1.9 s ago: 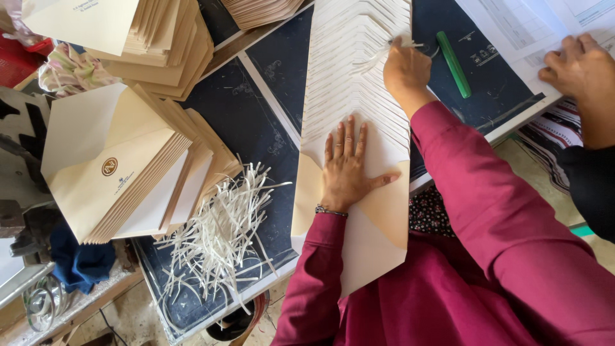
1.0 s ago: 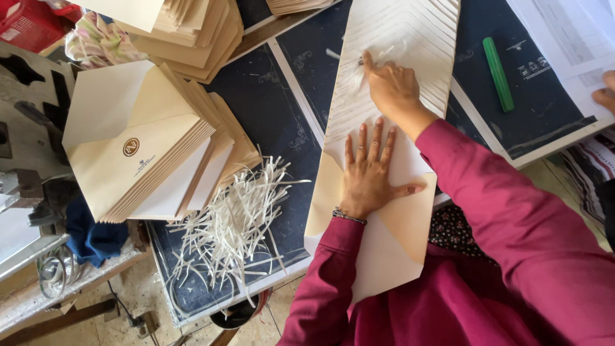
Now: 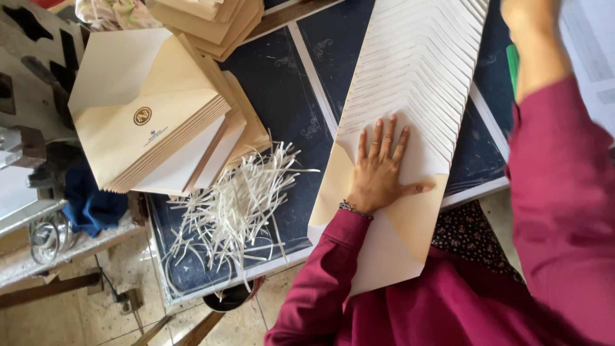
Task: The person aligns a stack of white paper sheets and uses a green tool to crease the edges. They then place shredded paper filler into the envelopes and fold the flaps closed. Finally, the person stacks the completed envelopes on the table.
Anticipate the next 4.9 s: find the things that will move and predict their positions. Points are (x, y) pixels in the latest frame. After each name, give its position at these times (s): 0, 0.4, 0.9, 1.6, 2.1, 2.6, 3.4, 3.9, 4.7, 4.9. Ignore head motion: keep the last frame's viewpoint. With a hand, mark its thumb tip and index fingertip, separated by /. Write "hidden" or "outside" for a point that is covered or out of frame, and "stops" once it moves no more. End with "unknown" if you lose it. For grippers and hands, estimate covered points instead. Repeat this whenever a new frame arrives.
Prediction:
fanned stack of cream and white envelopes: (402, 125) (400, 122) (396, 127) (395, 128) (394, 125) (392, 125) (391, 131) stops
small knife with white wrapped handle: (386, 83) (380, 117) (376, 83) (378, 82) (372, 78) (371, 103) (369, 140) (365, 110) (443, 179) hidden
small bunch of white paper strips: (381, 77) (382, 109) (370, 78) (372, 75) (366, 71) (419, 96) (370, 130) (364, 100) (435, 174) (436, 159)
left hand: (431, 194)/(407, 132) (423, 196)/(407, 160) (422, 192)/(407, 153) (421, 190)/(406, 151) (421, 190)/(406, 151) (427, 203)/(408, 161) (413, 214)/(410, 194) (414, 210)/(409, 182) (425, 216)/(409, 174) (425, 216)/(409, 175)
right hand: outside (385, 130)/(371, 108) (384, 90)/(369, 66) (384, 90)/(371, 66) (374, 82)/(361, 58) (424, 123)/(428, 116) (373, 150)/(360, 128) (371, 111)/(361, 91) (441, 195)/(446, 165) (440, 182)/(440, 150)

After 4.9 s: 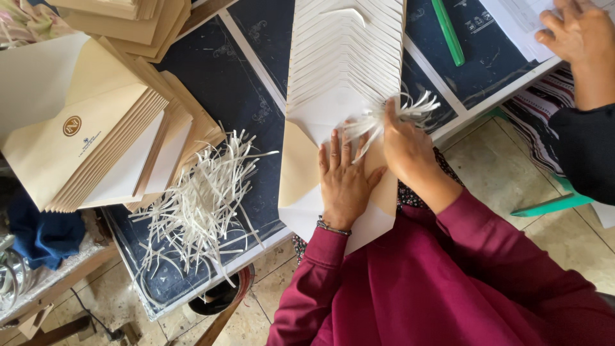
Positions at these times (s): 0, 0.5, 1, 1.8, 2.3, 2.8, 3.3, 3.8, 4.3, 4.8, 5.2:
fanned stack of cream and white envelopes: (342, 101) (343, 102) (344, 100) (343, 100) (342, 96) (341, 93) (347, 90) (344, 86) (343, 91) stops
small knife with white wrapped handle: hidden hidden hidden hidden hidden (391, 87) (450, 75) stops
small bunch of white paper strips: (386, 117) (389, 79) (386, 76) outside (211, 174) hidden hidden hidden hidden hidden hidden
single curved white paper strip: (350, 11) (350, 11) (350, 11) (350, 11) (350, 11) (350, 11) (350, 11) (342, 11) (483, 77) stops
left hand: (388, 174)/(366, 139) (386, 174)/(365, 134) (386, 173)/(366, 133) (384, 172)/(365, 133) (380, 169)/(368, 137) (386, 177)/(350, 136) (388, 181)/(352, 134) (387, 174)/(352, 131) (376, 173)/(346, 133) (377, 161)/(348, 111) (374, 166)/(346, 114)
right hand: (394, 138)/(389, 109) (396, 96)/(394, 73) (394, 94)/(390, 70) outside/(432, 13) (241, 203)/(214, 173) (371, 98)/(369, 91) (396, 48)/(401, 42) (354, 18)/(353, 16) (480, 46)/(489, 41) (435, 17)/(436, 9) outside

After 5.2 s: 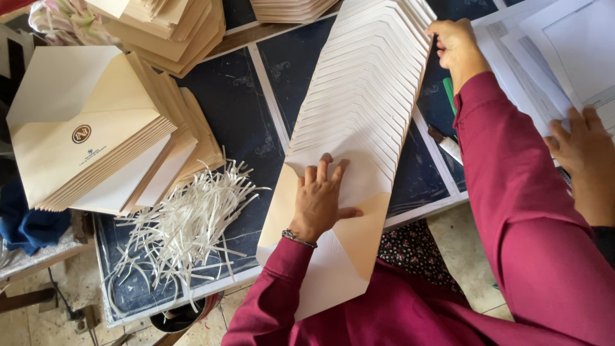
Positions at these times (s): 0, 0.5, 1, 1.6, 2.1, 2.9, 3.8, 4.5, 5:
fanned stack of cream and white envelopes: (351, 144) (352, 150) (347, 174) (330, 178) (324, 178) (328, 188) stops
left hand: (362, 221)/(346, 167) (363, 222)/(345, 165) (322, 265)/(321, 207) (307, 258)/(262, 225) (311, 256)/(265, 224) (273, 244)/(264, 211) (312, 218)/(302, 229) (311, 217)/(308, 216) (317, 213)/(310, 217)
right hand: (420, 32)/(432, 29) (411, 70)/(413, 53) (420, 127)/(429, 111) (340, 189)/(333, 180) (333, 196)/(331, 178) (275, 279)/(272, 243) (336, 196)/(341, 184) (329, 191)/(328, 187) (327, 186)/(329, 170)

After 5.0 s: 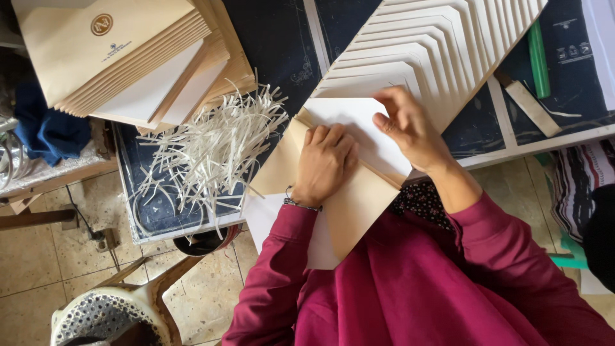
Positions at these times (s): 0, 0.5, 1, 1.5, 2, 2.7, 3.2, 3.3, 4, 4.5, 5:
fanned stack of cream and white envelopes: (377, 123) (382, 124) (387, 117) (383, 113) (391, 103) (394, 97) (392, 100) (393, 98) (393, 95) (402, 85) (400, 90)
left hand: (357, 153)/(348, 156) (363, 148)/(356, 150) (319, 159)/(327, 165) (374, 145)/(367, 137) (343, 138)/(345, 145) (331, 141)/(336, 146) (387, 127)/(382, 117) (388, 126)/(379, 125) (389, 117)/(383, 115) (351, 118)/(359, 126) (405, 110)/(399, 102)
right hand: (377, 121)/(380, 103) (393, 117)/(405, 107) (350, 161)/(323, 136) (394, 114)/(413, 99) (340, 165)/(329, 144) (351, 164)/(334, 130) (404, 89)/(425, 80) (398, 87)/(417, 74) (413, 85)/(431, 69) (360, 156)/(353, 135) (412, 58)/(418, 60)

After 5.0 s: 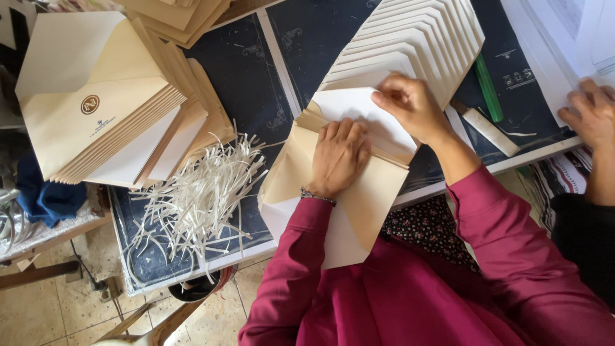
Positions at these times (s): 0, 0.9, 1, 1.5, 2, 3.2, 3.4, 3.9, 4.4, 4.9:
fanned stack of cream and white envelopes: (363, 130) (365, 124) (367, 121) (370, 118) (372, 112) (373, 105) (373, 103) (380, 99) (371, 107) (356, 148)
left hand: (371, 147)/(366, 140) (374, 137)/(366, 137) (365, 138)/(363, 140) (374, 130)/(370, 131) (342, 132)/(351, 138) (379, 109)/(375, 112) (392, 109)/(385, 97) (382, 93)/(380, 103) (393, 101)/(384, 108) (368, 154)/(356, 158)
right hand: (368, 103)/(374, 104) (397, 79)/(387, 70) (377, 90)/(344, 99) (397, 97)/(410, 81) (368, 137)/(343, 110) (404, 73)/(417, 61) (400, 65)/(416, 59) (378, 113)/(371, 94) (434, 49)/outside (494, 99)/(491, 89)

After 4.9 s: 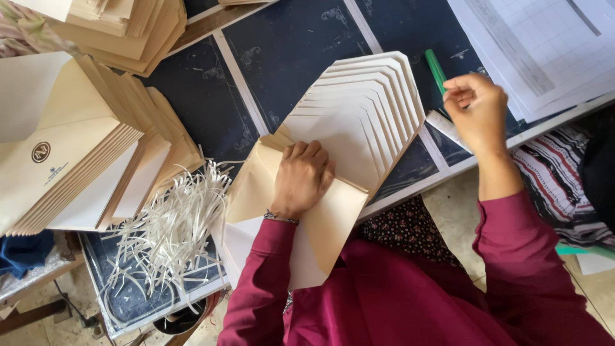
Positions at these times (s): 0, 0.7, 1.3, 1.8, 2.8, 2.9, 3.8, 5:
fanned stack of cream and white envelopes: (322, 163) (318, 166) (312, 173) (313, 168) (318, 167) stops
left hand: (334, 169)/(323, 173) (335, 168)/(322, 173) (333, 169)/(322, 175) (337, 170)/(322, 171) (331, 166)/(331, 170) (337, 164)/(329, 171) (344, 160)/(333, 162) (352, 146)/(340, 148)
right hand: (449, 101)/(445, 92) (412, 95)/(419, 96) (366, 83)/(352, 80) (364, 113)/(360, 110) (347, 142)/(340, 137) (359, 131)/(371, 118) (364, 124)/(374, 108) (357, 103)/(327, 109)

